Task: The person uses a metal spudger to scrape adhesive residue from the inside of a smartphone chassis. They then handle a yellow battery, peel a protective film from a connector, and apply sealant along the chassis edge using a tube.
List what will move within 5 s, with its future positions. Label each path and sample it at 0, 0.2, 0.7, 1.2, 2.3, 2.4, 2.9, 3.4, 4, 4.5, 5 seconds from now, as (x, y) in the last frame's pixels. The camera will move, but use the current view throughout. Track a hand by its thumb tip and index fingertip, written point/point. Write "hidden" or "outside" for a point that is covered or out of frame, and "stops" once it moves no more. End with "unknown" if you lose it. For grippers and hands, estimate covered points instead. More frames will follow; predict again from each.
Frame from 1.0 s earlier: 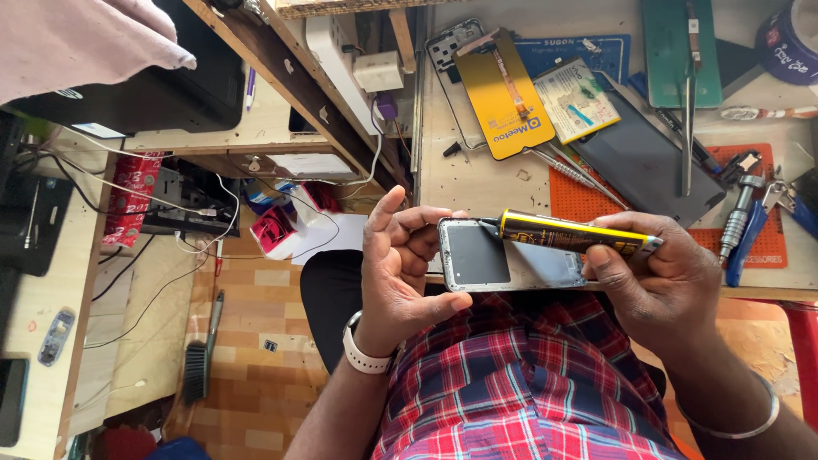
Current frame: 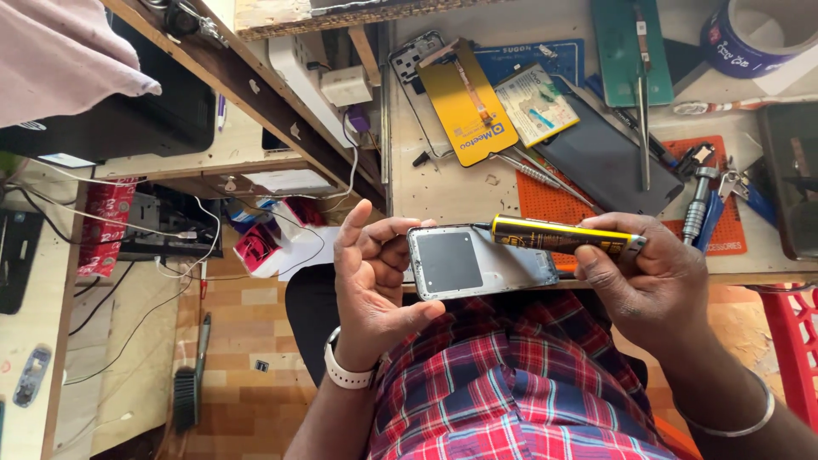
silver smartphone chassis: (482, 259) (482, 259) (480, 261) (478, 261) (473, 260) (474, 260) (472, 259) (386, 234) (408, 237) stops
yellow and black sealant tube: (566, 236) (567, 237) (574, 239) (582, 240) (600, 240) (604, 240) (620, 234) (601, 206) (562, 239) (550, 246) (549, 251)
left hand: (436, 313)/(365, 202) (436, 312)/(365, 202) (435, 312)/(364, 201) (432, 312)/(360, 201) (428, 313)/(357, 202) (429, 313)/(357, 202) (427, 309)/(356, 202) (302, 186)/(358, 163) (338, 188)/(400, 172) stops
right hand: (584, 255)/(591, 227) (588, 256)/(592, 227) (595, 258)/(599, 229) (602, 259)/(608, 228) (618, 255)/(628, 228) (620, 254)/(630, 227) (640, 245)/(645, 226) (636, 216)/(632, 194) (587, 233)/(596, 213) (574, 239)/(580, 214) (572, 243)/(577, 218)

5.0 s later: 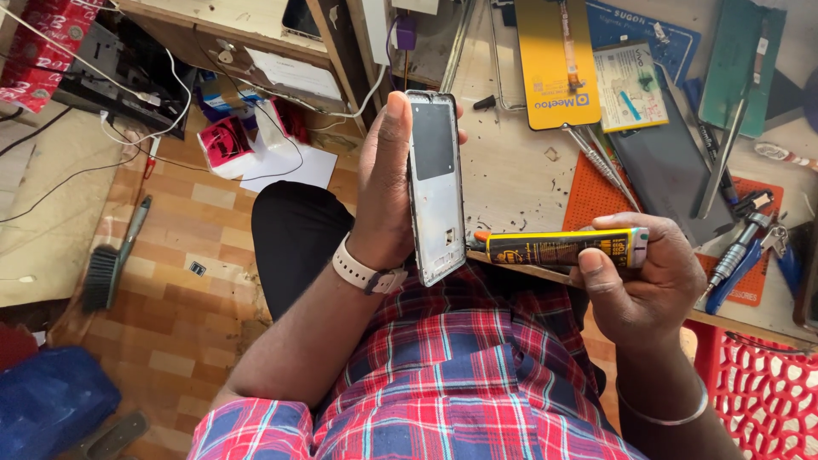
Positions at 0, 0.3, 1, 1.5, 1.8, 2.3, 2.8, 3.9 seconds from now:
yellow and black sealant tube: (564, 248) (563, 246) (560, 254) (561, 246) (560, 253) (556, 259) (540, 265) (541, 265)
left hand: (385, 103)/(447, 109) (386, 103)/(447, 109) (386, 103)/(446, 109) (383, 104)/(446, 111) (382, 105)/(446, 111) (379, 104)/(443, 109) (364, 105)/(430, 91) (363, 105)/(430, 93)
right hand: (592, 247)/(605, 223) (591, 247)/(606, 223) (587, 254)/(601, 231) (587, 248)/(603, 223) (585, 251)/(601, 227) (586, 257)/(598, 233) (575, 264)/(583, 238) (573, 264)/(580, 242)

